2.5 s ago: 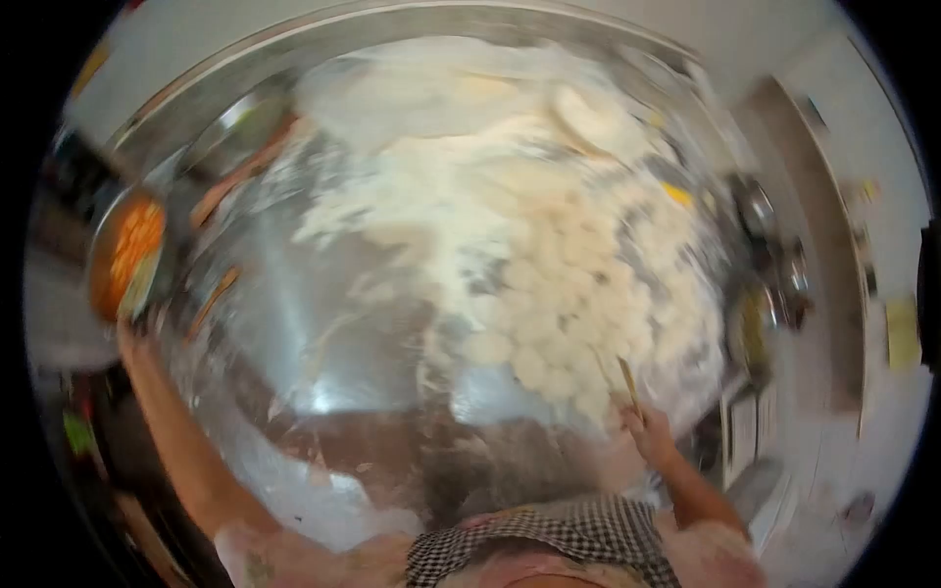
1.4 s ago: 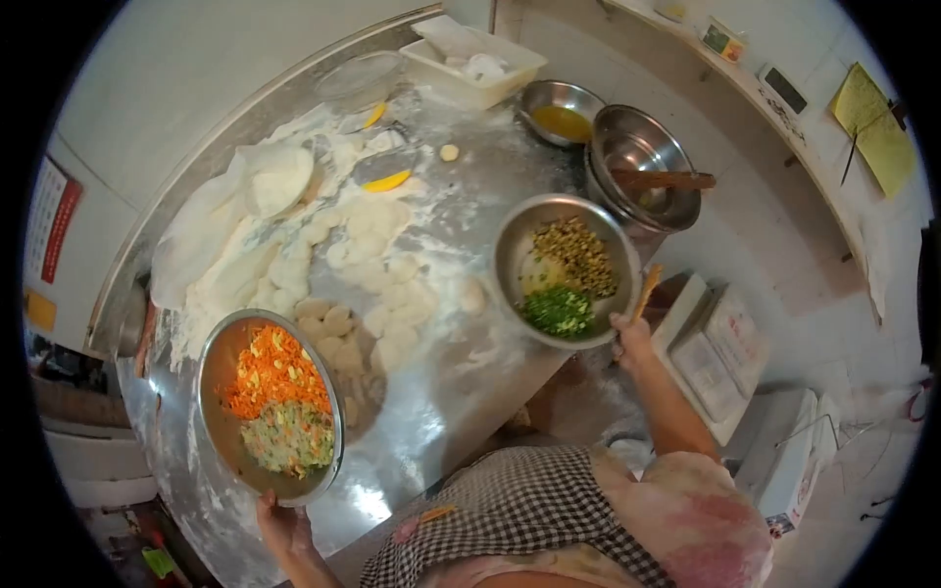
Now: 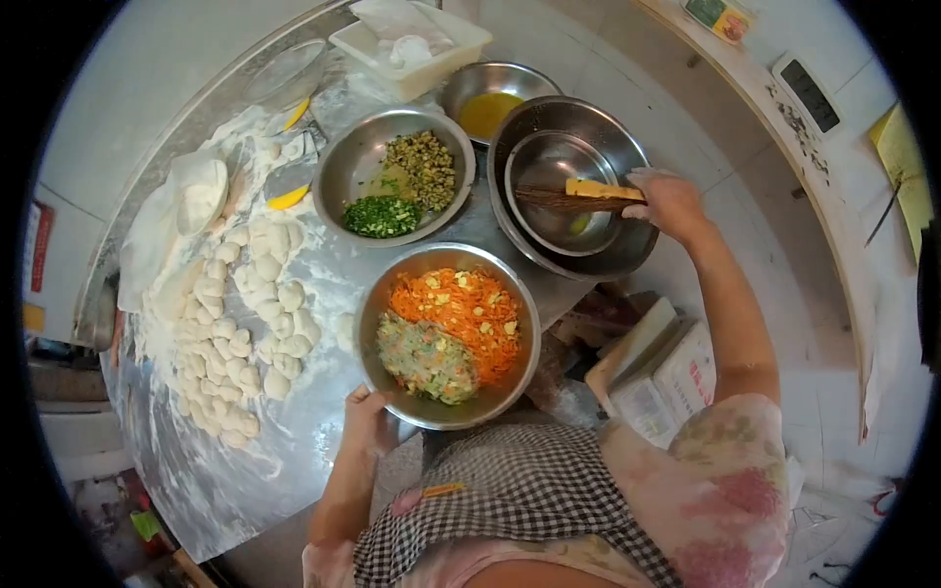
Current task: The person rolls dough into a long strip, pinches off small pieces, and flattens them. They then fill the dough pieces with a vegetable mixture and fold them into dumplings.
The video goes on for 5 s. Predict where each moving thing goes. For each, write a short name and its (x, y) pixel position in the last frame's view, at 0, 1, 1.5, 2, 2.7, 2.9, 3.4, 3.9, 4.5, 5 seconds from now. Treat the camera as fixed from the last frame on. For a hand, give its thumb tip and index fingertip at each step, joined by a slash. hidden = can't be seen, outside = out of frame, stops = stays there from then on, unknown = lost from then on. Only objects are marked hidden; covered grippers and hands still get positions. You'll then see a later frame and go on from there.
flat bamboo filling spatula: (603, 190) (678, 187) (682, 203) (642, 124) (264, 522) outside outside outside outside hidden
thick dark brown wooden stick: (581, 200) (669, 195) (665, 196) (618, 137) outside outside outside outside hidden hidden
small empty steel bowl: (563, 191) (563, 194) (575, 168) (498, 94) (282, 548) outside outside outside outside outside
left hand: (390, 391)/(393, 381) (542, 149)/(537, 136) (540, 125)/(531, 105) (439, 111)/(420, 102) (314, 585)/(300, 565) outside outside outside outside unknown
right hand: (631, 210)/(633, 180) (673, 231)/(668, 221) (688, 243)/(679, 228) (656, 175)/(647, 167) (310, 540)/(299, 524) outside outside outside outside unknown

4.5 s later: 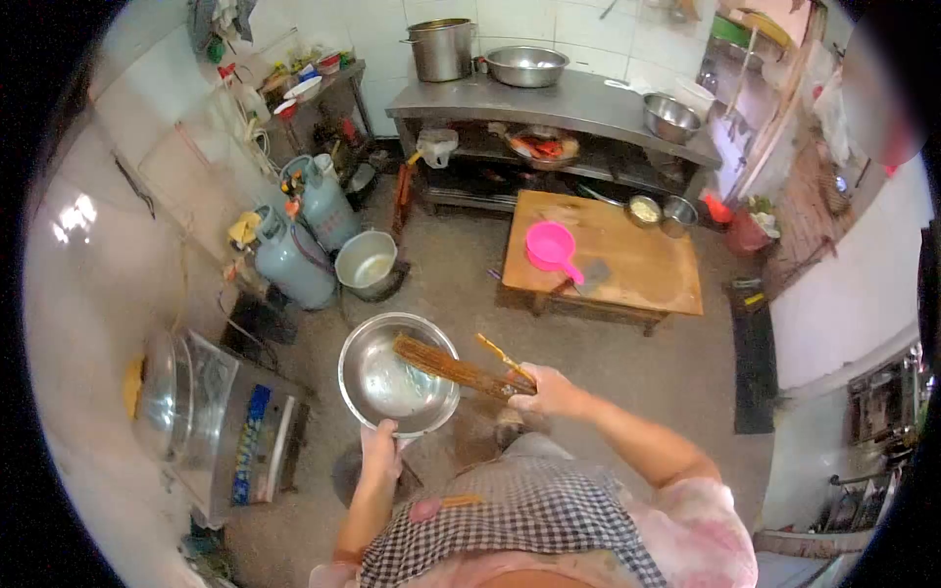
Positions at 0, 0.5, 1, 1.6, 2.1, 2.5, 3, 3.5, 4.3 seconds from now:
flat bamboo filling spatula: (504, 359) (443, 155) (526, 46) (537, 52) (544, 56) (546, 68) (541, 100) (531, 105) (522, 127)
thick dark brown wooden stick: (463, 370) (411, 129) (476, 26) (515, 32) (499, 26) (499, 26) (499, 26) (499, 26) hidden
small empty steel bowl: (398, 375) (378, 177) (419, 83) (477, 40) (513, 42) (518, 52) (525, 58) (518, 58) (516, 51)
left hand: (395, 422)/(389, 399) (365, 200)/(363, 193) (408, 96)/(406, 93) (463, 49)/(459, 43) (494, 47)/(499, 37) (502, 52)/(509, 45) (512, 57)/(525, 51) (504, 63)/(516, 51) (509, 47)/(514, 45)
right hand: (512, 402)/(512, 378) (450, 172)/(453, 165) (520, 61)/(525, 60) (541, 64)/(551, 65) (539, 57)/(552, 65) (540, 69)/(545, 77) (532, 101)/(535, 107) (523, 106)/(525, 111) (511, 128)/(515, 136)

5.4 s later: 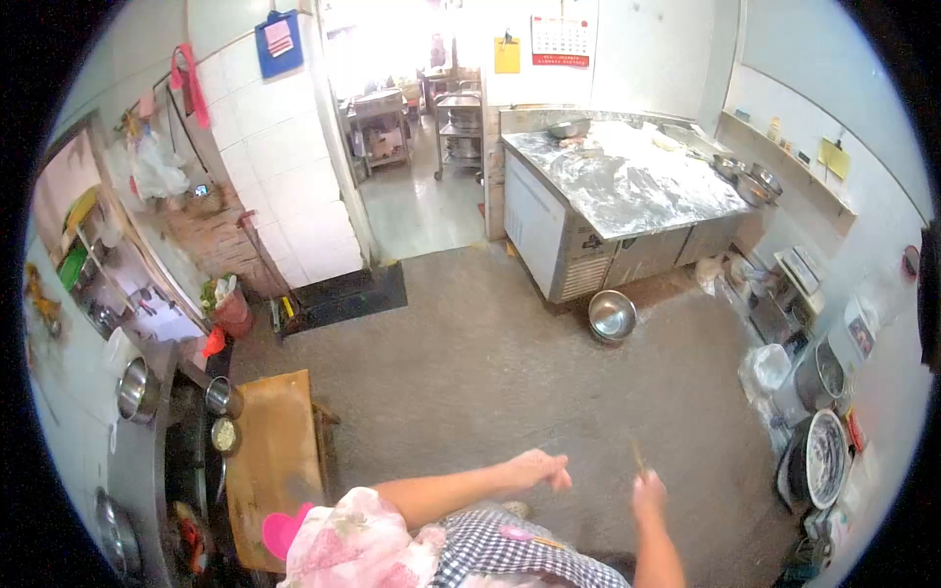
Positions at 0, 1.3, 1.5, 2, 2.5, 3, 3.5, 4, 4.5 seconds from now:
flat bamboo filling spatula: (640, 459) (770, 335) (775, 303) (779, 241) (785, 209) (783, 193) (795, 197) (793, 194) (766, 173)
large nested steel basins: (766, 179) (766, 179) (766, 179) (766, 179) (766, 179) (765, 180) (777, 192) (774, 188) (751, 167)
steel bowl of yellow oil: hidden (739, 167) (739, 167) (739, 167) (739, 167) (739, 167) (742, 169) (745, 156) (742, 146)
left hand: (563, 471)/(559, 483) (672, 213)/(659, 203) (689, 212)/(676, 201) (741, 212)/(738, 204) (732, 196)/(730, 193) (736, 167)/(732, 163) (748, 174)/(747, 177) (749, 160)/(748, 161) (745, 149)/(744, 151)
right hand: (640, 480)/(642, 478) (772, 344)/(771, 345) (781, 350)/(780, 351) (780, 246)/(779, 248) (783, 214)/(782, 216) (779, 195)/(779, 199) (792, 202)/(792, 204) (789, 199)/(789, 200) (761, 174)/(761, 178)

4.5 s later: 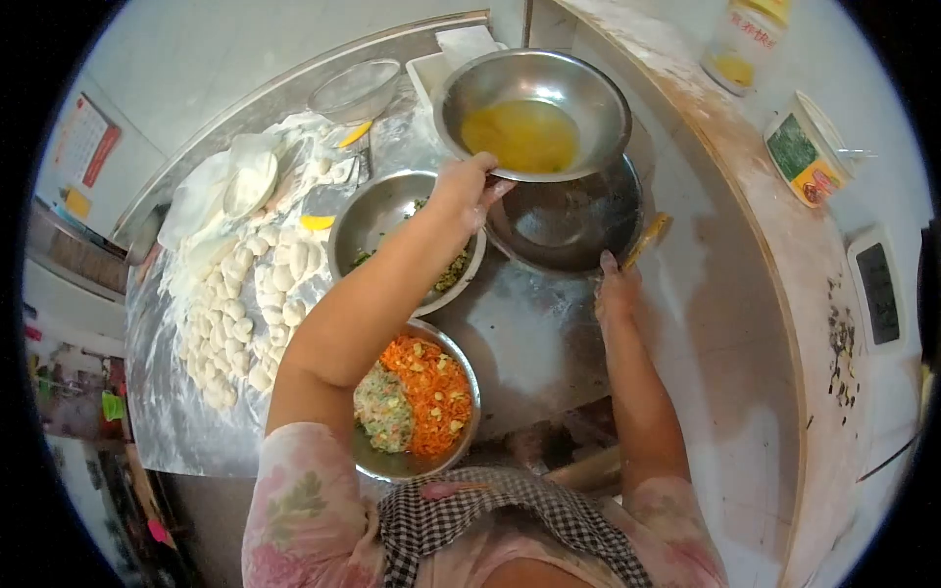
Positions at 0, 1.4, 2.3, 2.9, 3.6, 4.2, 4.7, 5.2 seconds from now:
steel bowl of carrot and cabbage filling: (404, 400) (414, 401) (442, 380) stops
flat bamboo filling spatula: (645, 243) (514, 342) (430, 458) (355, 435) (399, 438) (335, 400) (345, 366) (357, 209)
large nested steel basins: (565, 210) (529, 181) stops
steel bowl of yellow oil: (532, 115) (532, 180) stops
small white dough piece: hidden hidden (249, 380) (271, 391) (298, 403) stops
left hand: (492, 155)/(497, 155) (344, 412)/(357, 412) (250, 391)/(233, 371) (279, 418)/(271, 404) (282, 447)/(257, 416) (337, 460)/(315, 420) (349, 461)/(337, 417) (370, 397)/(358, 355)
right hand: (605, 254)/(609, 261) (504, 388)/(502, 371) (414, 463)/(417, 469) (355, 462)/(360, 463) (394, 466)/(401, 470) (355, 414)/(361, 407) (367, 384)/(372, 377) (366, 248)/(366, 231)

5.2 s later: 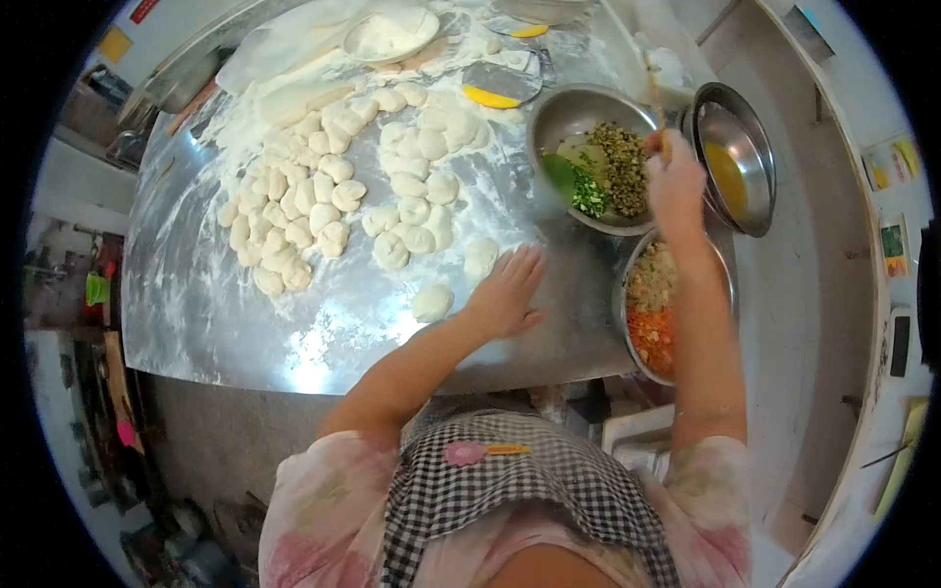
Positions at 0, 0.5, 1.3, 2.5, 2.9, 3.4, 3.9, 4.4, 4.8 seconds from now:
flat bamboo filling spatula: (659, 118) (650, 185) (533, 336) (558, 312) (558, 308) (558, 306) (595, 262) (557, 277) (525, 290)
small white dough piece: (481, 259) (480, 260) (440, 279) (440, 279) (440, 279) (440, 279) (440, 279) (440, 279) (447, 271)
left hand: (541, 310)/(543, 259) (482, 281)/(484, 257) (437, 329)/(436, 305) (392, 346)/(373, 317) (391, 350)/(372, 320) (391, 349)/(372, 320) (391, 349)/(373, 320) (390, 348)/(373, 320) (423, 345)/(416, 313)
right hand: (653, 157)/(655, 141) (648, 198)/(643, 177) (551, 362)/(547, 354) (563, 332)/(565, 318) (564, 327)/(566, 316) (564, 322)/(567, 312) (576, 300)/(572, 280) (550, 301)/(552, 280) (528, 317)/(531, 297)

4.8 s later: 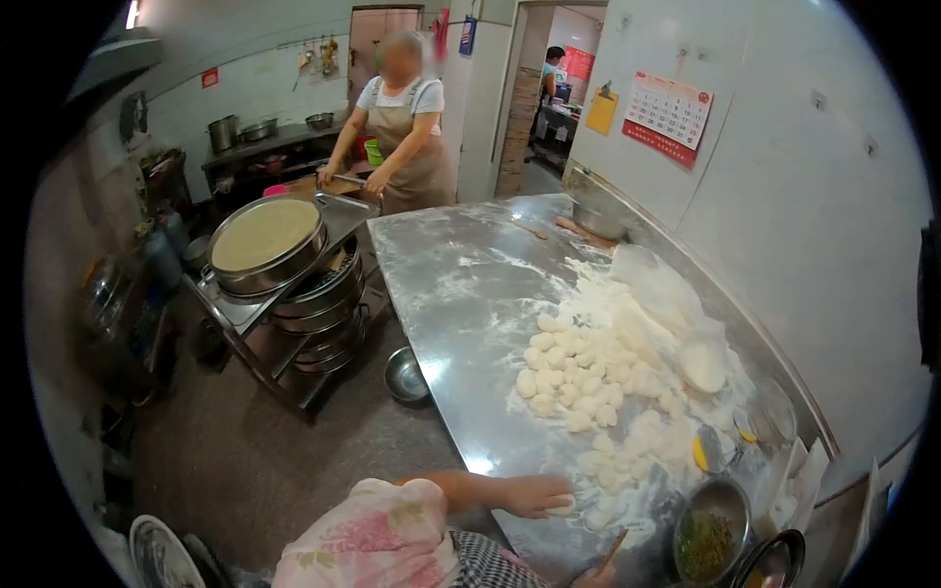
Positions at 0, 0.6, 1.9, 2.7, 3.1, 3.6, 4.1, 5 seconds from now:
flat bamboo filling spatula: (612, 551) (607, 551) (600, 553) (598, 554) (599, 551) (610, 553) (601, 496) (602, 517)
small white dough piece: (562, 503) hidden hidden hidden hidden (528, 492) (547, 518) (533, 505)
left hand: (547, 514)/(570, 500) (549, 519)/(558, 507) (549, 509)/(559, 505) (573, 516)/(592, 483) (574, 515)/(588, 481) (554, 477)/(554, 473) (570, 494)/(570, 492) (559, 490)/(558, 481)
right hand: (596, 564)/(607, 558) (591, 567)/(602, 561) (585, 567)/(589, 568) (585, 567)/(597, 559) (591, 572)/(592, 570) (600, 562)/(594, 569) (572, 510)/(572, 510) (582, 534)/(582, 531)

